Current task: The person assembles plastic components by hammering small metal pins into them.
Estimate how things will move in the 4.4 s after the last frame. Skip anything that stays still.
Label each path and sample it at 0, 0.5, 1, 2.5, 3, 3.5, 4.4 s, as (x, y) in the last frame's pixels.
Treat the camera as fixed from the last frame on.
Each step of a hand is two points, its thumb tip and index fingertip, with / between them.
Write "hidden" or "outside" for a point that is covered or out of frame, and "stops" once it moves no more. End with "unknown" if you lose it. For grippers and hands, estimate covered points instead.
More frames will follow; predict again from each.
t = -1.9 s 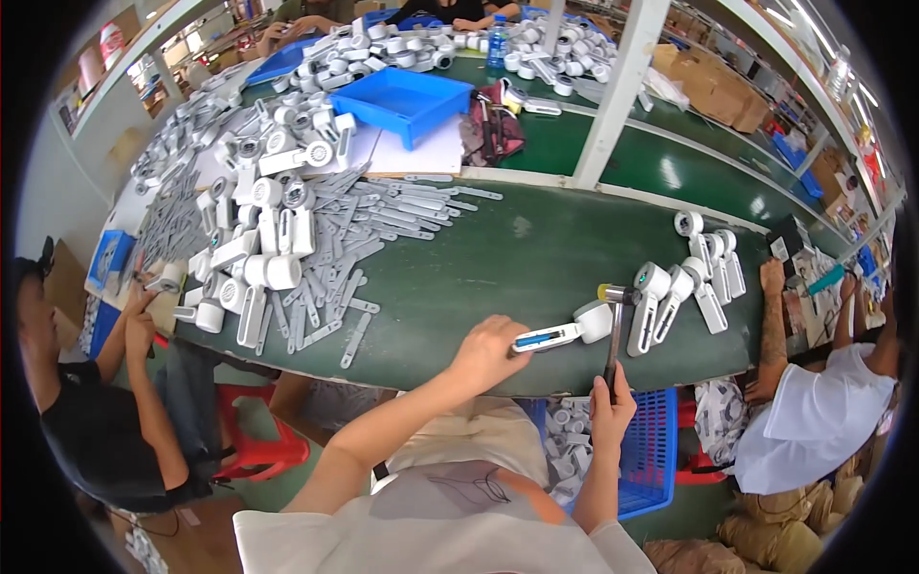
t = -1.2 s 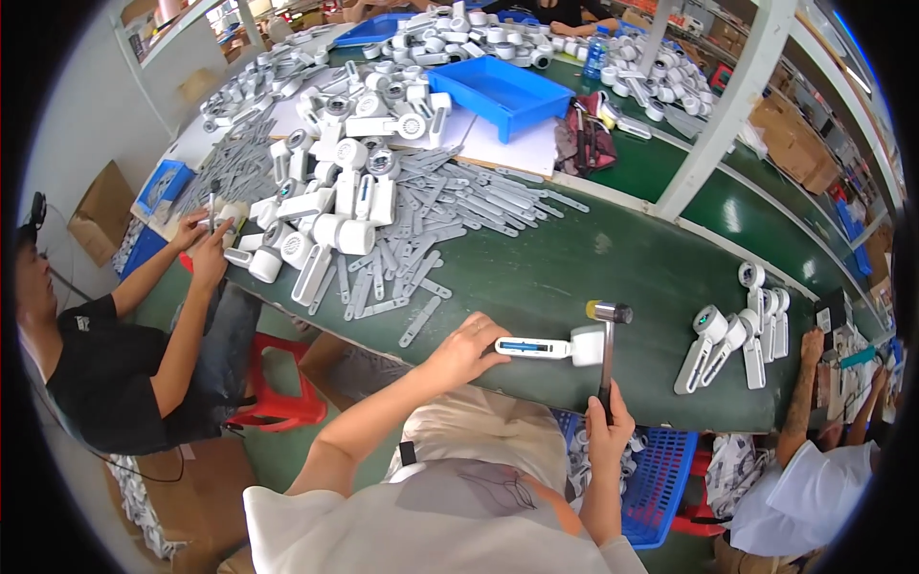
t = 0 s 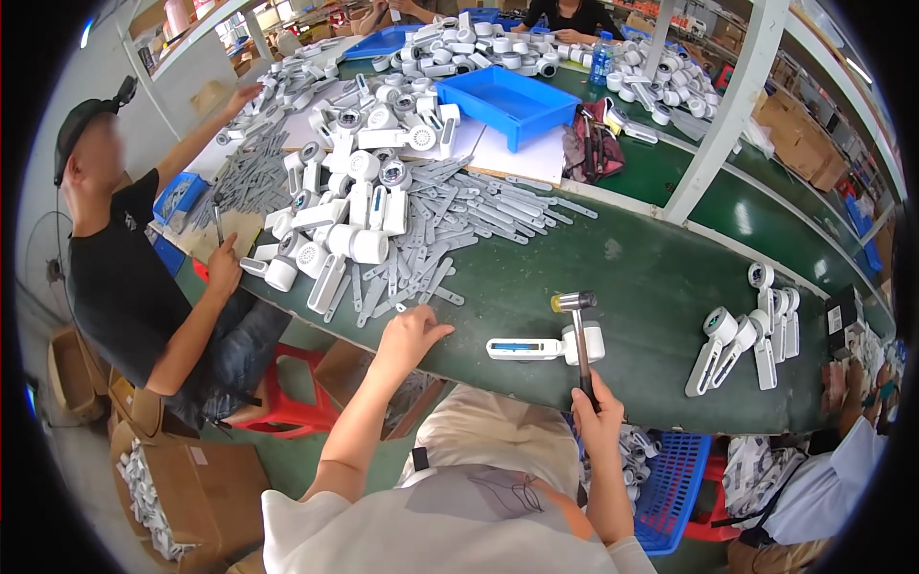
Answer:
small mallet with yellow and black head: (580, 344) (586, 356) (593, 371) (585, 380) (595, 379) (575, 382) (584, 374)
gray plastic cover strip: (427, 311) (424, 313) (526, 337) (534, 351) stops
left hand: (444, 328)/(430, 324) (421, 338)/(415, 327) (519, 342)/(515, 331) (531, 355)/(538, 344) (525, 364)/(526, 338) (536, 359)/(534, 335) (530, 360)/(512, 302)
right hand: (574, 394)/(581, 370) (581, 403)/(589, 378) (583, 420)/(596, 397) (599, 426)/(610, 397) (593, 428)/(606, 397) stops

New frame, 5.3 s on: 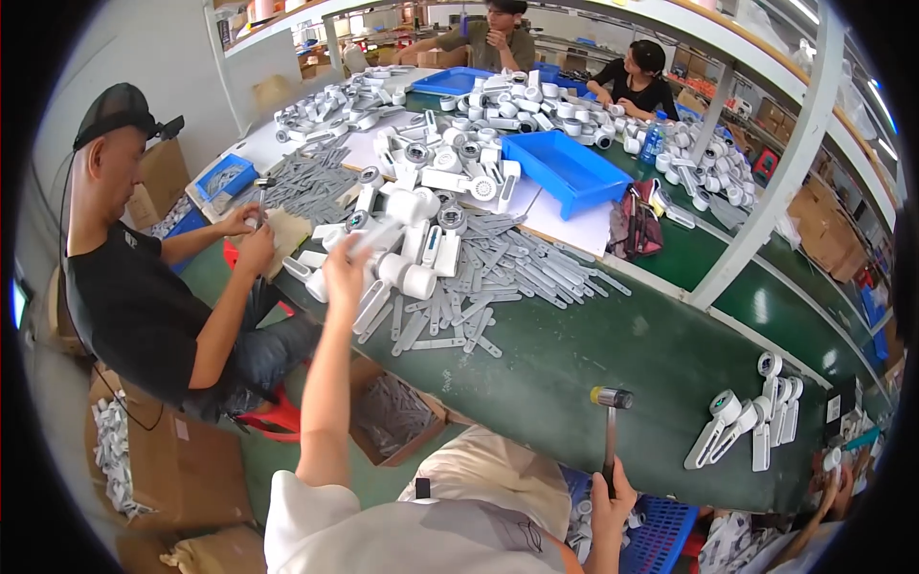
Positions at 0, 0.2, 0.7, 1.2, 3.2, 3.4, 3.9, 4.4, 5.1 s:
small mallet with yellow and black head: (610, 433) (611, 429) (779, 418) (730, 413) (698, 438) (662, 433) (657, 438) (644, 438) (576, 435)
white handheld fan body: (388, 225) (339, 200) hidden hidden hidden hidden hidden hidden hidden
white handheld fan body: (771, 379) (771, 379) (771, 379) (771, 379) (771, 379) (771, 379) (771, 379) (591, 333) (532, 383)
white handheld fan body: (791, 408) (791, 408) (791, 408) (791, 408) (686, 370) (652, 333) stops
white handheld fan body: (714, 428) (714, 428) (714, 428) (690, 391) (608, 414) stops
white handheld fan body: (735, 430) (735, 430) (735, 430) (709, 406) (694, 390) (662, 377) (632, 376) stops
white handheld fan body: (761, 432) (761, 432) (761, 432) (733, 431) (652, 416) stops
gray plastic cover strip: hidden hidden hidden hidden hidden hidden hidden (588, 314) (515, 380)
gray plastic cover strip: (487, 344) (487, 344) (487, 344) (487, 344) (487, 344) (487, 344) (491, 342) (498, 327) (498, 327)
left hand: (365, 253)/(354, 239) (325, 214)/(320, 201) (647, 413)/(668, 394) (681, 439)/(700, 420) (667, 430)/(673, 412) (633, 425)/(632, 411) (484, 352)/(490, 338) (598, 352)/(583, 322) (497, 381)/(503, 353)
right hand: (598, 476)/(610, 455) (597, 472)/(612, 453) (757, 445)/(762, 445) (714, 445)/(718, 444) (687, 464)/(691, 459) (656, 454)/(664, 449) (630, 455)/(632, 455) (616, 460)/(620, 465) (560, 480)/(560, 464)

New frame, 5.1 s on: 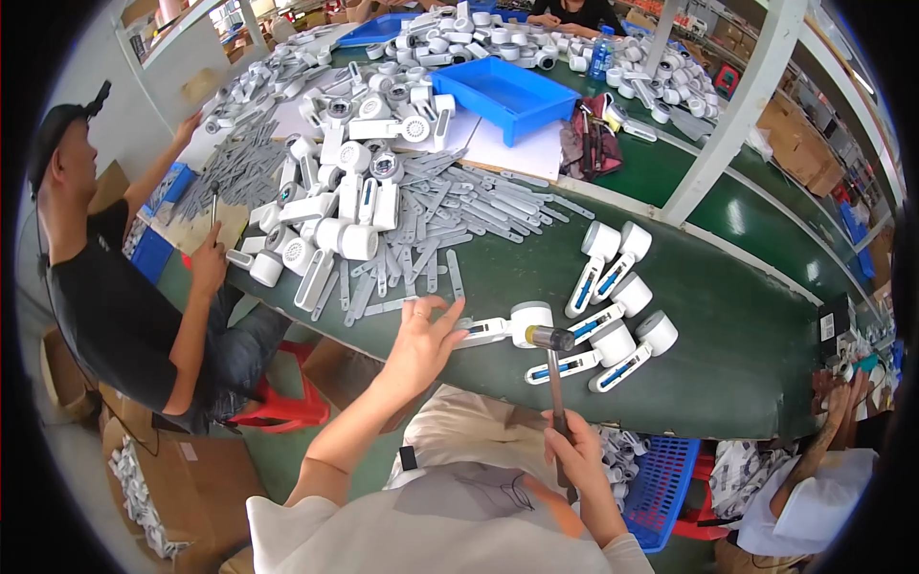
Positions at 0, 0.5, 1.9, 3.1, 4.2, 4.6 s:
small mallet with yellow and black head: (556, 382) (560, 381) (546, 353) (486, 370) (522, 368) (535, 364)
left hand: (461, 336)/(461, 304) (483, 334)/(492, 318) (485, 336)/(481, 330) (470, 348)/(459, 331) (471, 350)/(464, 328) (460, 355)/(457, 330)
right hand: (547, 433)/(544, 415) (549, 432)/(546, 416) (546, 406)/(552, 382) (504, 416)/(509, 389) (535, 421)/(543, 394) (545, 414)/(550, 392)

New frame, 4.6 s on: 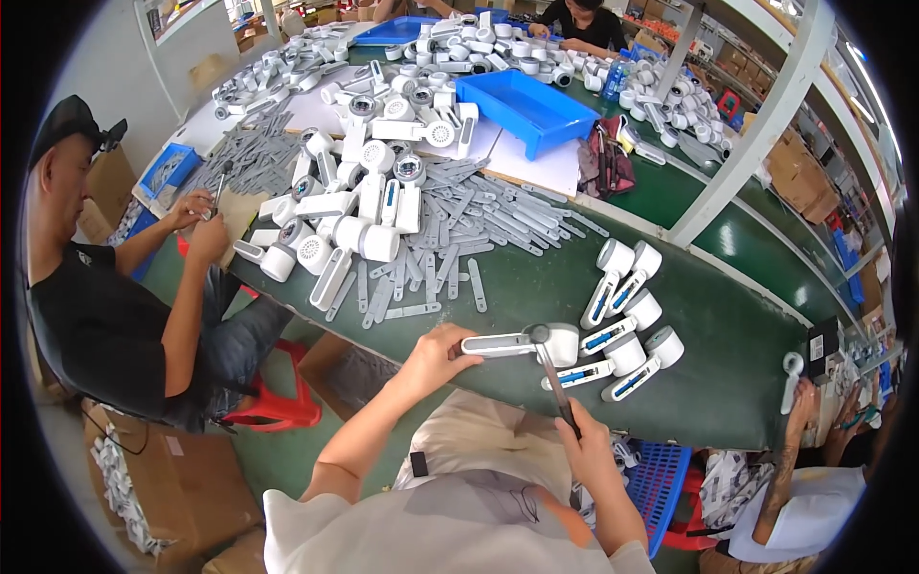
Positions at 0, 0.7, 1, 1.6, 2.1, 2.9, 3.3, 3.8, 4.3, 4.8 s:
small mallet with yellow and black head: (553, 373) (582, 376) (584, 376) (592, 384) (596, 387) (573, 380) (560, 354) (556, 350) (551, 365) (515, 362)
white handheld fan body: (523, 344) (319, 167) (311, 144) stops
white handheld fan body: (607, 280) (607, 280) (607, 280) (607, 280) (580, 282) (537, 324) stops
gray plastic cover strip: (495, 344) (305, 181) (300, 153) stops
gray plastic cover strip: (477, 284) (477, 284) (477, 284) (535, 282) (557, 288) (521, 326) (519, 326) (514, 320) (503, 332) (508, 331)
left hand: (477, 363)/(475, 338) (299, 203)/(286, 198) (326, 181)/(318, 162) (528, 286)/(526, 279) (553, 300)/(551, 284) (515, 326)/(525, 311) (512, 328)/(519, 312) (513, 329)/(514, 300) (497, 344)/(494, 324) (494, 345)/(485, 294)
right hand: (562, 422)/(567, 401) (574, 428)/(579, 405) (574, 429)/(580, 407) (580, 435)/(587, 415) (582, 437)/(591, 417) (567, 433)/(575, 410) (570, 400)/(576, 379) (568, 400)/(576, 376) (549, 419)/(562, 383) (526, 416)/(535, 383)

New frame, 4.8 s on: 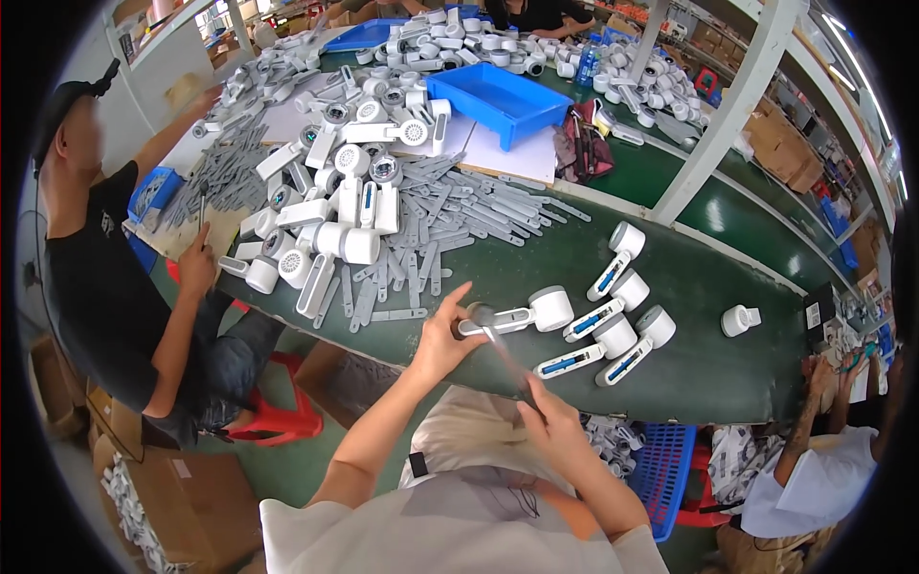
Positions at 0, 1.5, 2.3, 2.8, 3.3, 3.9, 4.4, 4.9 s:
small mallet with yellow and black head: (505, 352) (572, 375) (571, 373) (566, 380) (596, 382) (591, 380) (593, 374) (589, 364)
white handheld fan body: (520, 317) (376, 224) (281, 151) stops
gray plastic cover strip: (495, 321) (354, 242) hidden hidden hidden hidden hidden hidden
gray plastic cover strip: hidden hidden hidden hidden hidden (555, 345) (559, 343) (542, 368)
left hand: (484, 337)/(471, 287) (345, 260)/(330, 242) (404, 268)/(407, 249) (404, 277)/(384, 251) (400, 251)/(398, 231) (531, 354)/(538, 344) (541, 352)/(558, 328) (537, 382)/(538, 359)
right hand: (521, 406)/(527, 372) (569, 425)/(579, 397) (570, 425)/(575, 397) (565, 427)/(574, 401) (589, 432)/(601, 406) (583, 431)/(594, 406) (581, 426)/(591, 400) (576, 417)/(586, 388)

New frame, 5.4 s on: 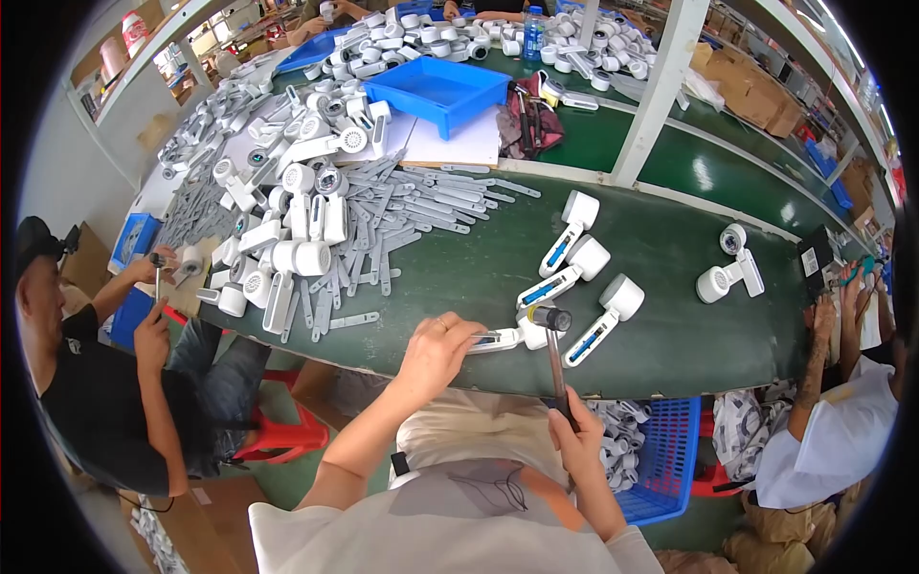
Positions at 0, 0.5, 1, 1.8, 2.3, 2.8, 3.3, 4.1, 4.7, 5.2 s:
small mallet with yellow and black head: (556, 359) (562, 363) (546, 368) (564, 361) (528, 372) (495, 376) (497, 372) (506, 378) (575, 364) (560, 345)
left hand: (474, 342)/(481, 319) (493, 340)/(498, 317) (493, 343)/(501, 321) (481, 352)/(473, 325) (478, 352)/(471, 334) (481, 351)/(473, 334) (466, 357)/(458, 337) (470, 357)/(463, 338) (471, 356)/(465, 339) (477, 351)/(485, 320)
right hand: (551, 413)/(558, 382) (557, 417)/(564, 388) (551, 419)/(560, 387) (559, 417)/(568, 383) (544, 425)/(549, 393) (519, 426)/(519, 394) (522, 422)/(524, 390) (527, 423)/(529, 393) (571, 415)/(578, 387) (562, 396)/(564, 373)

